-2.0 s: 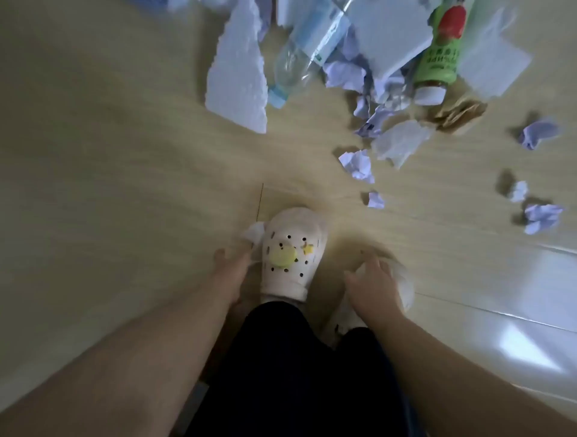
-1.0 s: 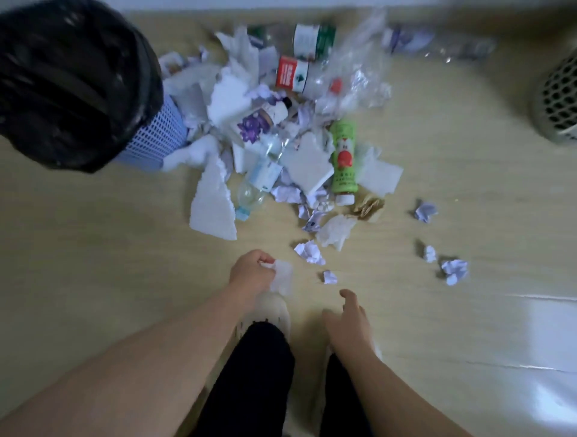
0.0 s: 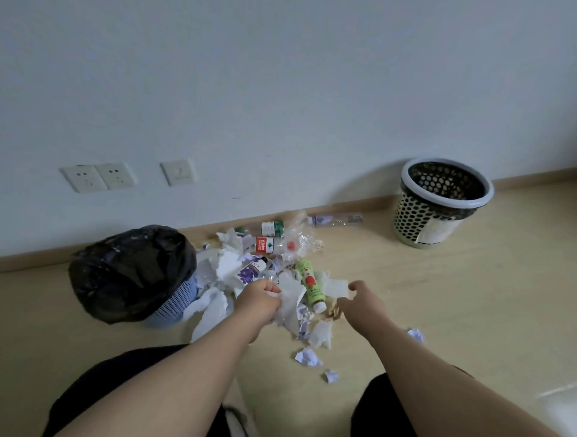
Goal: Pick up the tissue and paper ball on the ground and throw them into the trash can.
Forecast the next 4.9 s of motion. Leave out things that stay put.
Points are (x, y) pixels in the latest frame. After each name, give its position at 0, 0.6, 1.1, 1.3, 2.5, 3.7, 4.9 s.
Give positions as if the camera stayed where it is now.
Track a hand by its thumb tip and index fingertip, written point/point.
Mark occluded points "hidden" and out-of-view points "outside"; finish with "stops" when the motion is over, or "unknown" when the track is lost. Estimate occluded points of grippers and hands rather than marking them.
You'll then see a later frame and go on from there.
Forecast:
white tissue: (288, 296) (285, 307) (296, 321) (286, 318) (274, 281) (289, 272) (141, 253)
crumpled white tissue: (321, 333) (321, 333) (316, 335) (312, 336) (289, 276) (299, 269) (144, 255)
left hand: (275, 299)/(280, 293) (277, 298)/(283, 297) (287, 315)/(292, 313) (280, 314)/(283, 311) (271, 276)/(271, 273) (291, 267)/(290, 267) (128, 253)/(121, 251)
right hand: (342, 297)/(348, 283) (322, 307)/(325, 302) (324, 335)/(321, 323) (320, 330)/(319, 330) (302, 277)/(297, 273) (300, 265)/(299, 264) (180, 267)/(174, 261)

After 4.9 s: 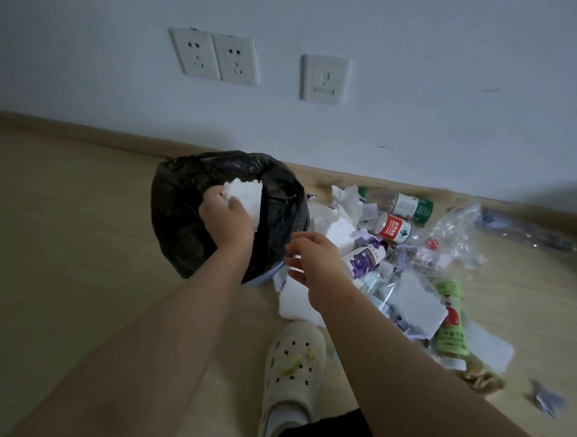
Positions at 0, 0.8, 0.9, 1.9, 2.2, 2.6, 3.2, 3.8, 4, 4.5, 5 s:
crumpled paper ball: (421, 422) (421, 422) (421, 422) (421, 431) (401, 390) (414, 380) hidden hidden hidden hidden hidden
crumpled paper ball: (548, 400) (548, 400) (548, 400) (548, 400) (548, 400) (548, 400) (548, 400) (548, 401) (543, 409) (538, 421) (522, 406)
left hand: (228, 194)/(219, 185) (382, 270)/(382, 261) (405, 297)/(402, 288) (403, 420)/(416, 422) (394, 386)/(392, 387) (405, 377)/(403, 383) (505, 399)/(512, 399) (551, 412)/(550, 391) (551, 416)/(542, 407) (530, 419)/(548, 428) (523, 413)/(541, 422)
right hand: (294, 247)/(288, 237) (415, 301)/(415, 300) (436, 317)/(436, 317) outside/(430, 429) outside/(421, 431) outside/(406, 433) outside outside outside outside outside

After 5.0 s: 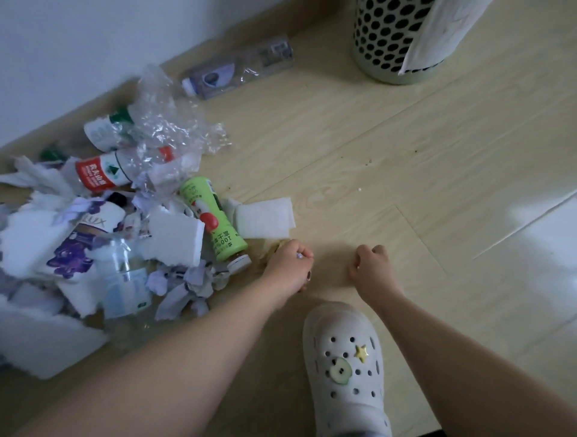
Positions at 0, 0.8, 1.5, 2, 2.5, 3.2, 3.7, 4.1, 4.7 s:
crumpled paper ball: (300, 255) (22, 341) outside hidden hidden hidden hidden hidden hidden
bunch of crumpled paper: (173, 301) (173, 301) (173, 301) (173, 301) (173, 301) (176, 287) (156, 292) (144, 289) (153, 313)
crumpled paper scraps: (199, 305) (199, 305) (199, 305) (199, 305) (199, 305) (204, 313) (210, 316) (214, 290) (210, 316)
left hand: (306, 259)/(313, 259) outside outside outside outside (175, 319)/(190, 283) (155, 323)/(167, 312) (131, 306)/(133, 312) (157, 321)/(153, 314)
right hand: (353, 259)/(356, 264) outside outside outside (64, 285)/(68, 285) (198, 291)/(205, 276) (229, 358)/(217, 329) (221, 323)/(208, 310) (208, 327)/(201, 320)

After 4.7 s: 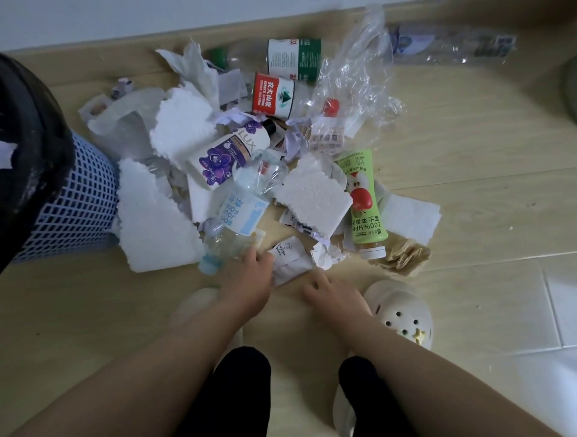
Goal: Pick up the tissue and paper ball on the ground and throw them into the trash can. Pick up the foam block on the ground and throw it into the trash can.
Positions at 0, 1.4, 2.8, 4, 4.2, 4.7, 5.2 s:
bunch of crumpled paper: (260, 257) (233, 236) (34, 414) hidden hidden hidden hidden
crumpled paper scraps: (316, 285) (298, 224) outside hidden hidden hidden hidden
blue trash can with black liner: (45, 171) (45, 171) (11, 240) outside stops
long triangular foam block: (155, 223) (155, 223) (155, 223) (155, 223) (155, 223) (155, 223) (169, 239)
left hand: (271, 269)/(264, 259) (239, 239)/(253, 236) outside/(34, 299) outside outside (158, 237)/(171, 231) (181, 236)/(145, 221)
right hand: (319, 296)/(308, 285) (293, 222)/(300, 241) (25, 276)/(11, 304) outside outside (207, 228)/(199, 239) (250, 231)/(244, 234)

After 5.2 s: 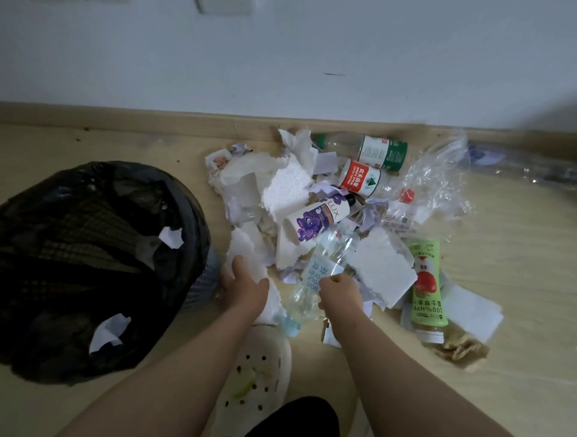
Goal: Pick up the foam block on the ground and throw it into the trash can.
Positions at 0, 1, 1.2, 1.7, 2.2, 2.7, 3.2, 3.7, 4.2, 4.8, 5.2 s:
long triangular foam block: (252, 275) (287, 282) (286, 283) (297, 294) (200, 360) (132, 318) (47, 307) (50, 284) (42, 303) (111, 268) (114, 276)
squarish foam block: (382, 265) (391, 259) (397, 262) (430, 241) (310, 253) (234, 246) (136, 263) (87, 256) hidden hidden hidden
left hand: (263, 275)/(236, 255) (291, 264)/(283, 261) (290, 262)/(281, 259) (273, 248)/(249, 222) (46, 346)/(59, 287) (33, 261)/(31, 234) outside/(14, 278) outside (33, 318)/(64, 318) (178, 255)/(176, 215) (156, 245)/(174, 231)
right hand: (324, 287)/(322, 289) (396, 276)/(418, 280) (400, 269)/(416, 272) (453, 311)/(453, 295) outside/(363, 382) (246, 403)/(259, 322) (47, 369)/(121, 305) outside/(71, 274) (124, 324)/(139, 303) (234, 287)/(253, 261) (225, 274)/(240, 256)

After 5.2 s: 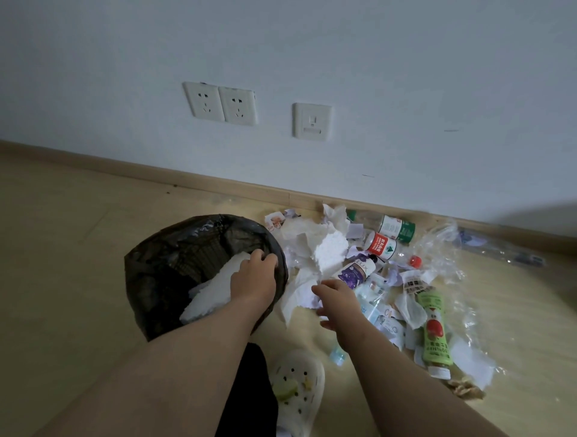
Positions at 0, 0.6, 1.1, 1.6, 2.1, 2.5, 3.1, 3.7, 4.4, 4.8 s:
long triangular foam block: (216, 290) (224, 248) (215, 276) (209, 308) stops
jagged foam block: (330, 251) (330, 251) (330, 251) (330, 251) (330, 251) (335, 249) (352, 265) (346, 297) (345, 270) (363, 253)
purple and white LUX bottle: (356, 272) (356, 272) (356, 272) (356, 272) (356, 272) (356, 272) (371, 279) (373, 287) (383, 269) hidden
left hand: (264, 268)/(271, 262) (194, 255)/(200, 237) (204, 281)/(195, 247) (293, 278)/(304, 263) (337, 262)/(332, 252) (331, 260)/(318, 241) (349, 272)/(343, 267) (348, 299)/(343, 304) (337, 261)/(332, 265) (351, 245)/(344, 251)
right hand: (313, 288)/(315, 282) (291, 289)/(294, 282) (290, 289)/(292, 284) (340, 291)/(339, 291) (362, 295)/(359, 294) (363, 292)/(361, 288) (355, 290)/(366, 290) (367, 320)/(381, 319) (357, 274)/(358, 285) (372, 276)/(376, 286)

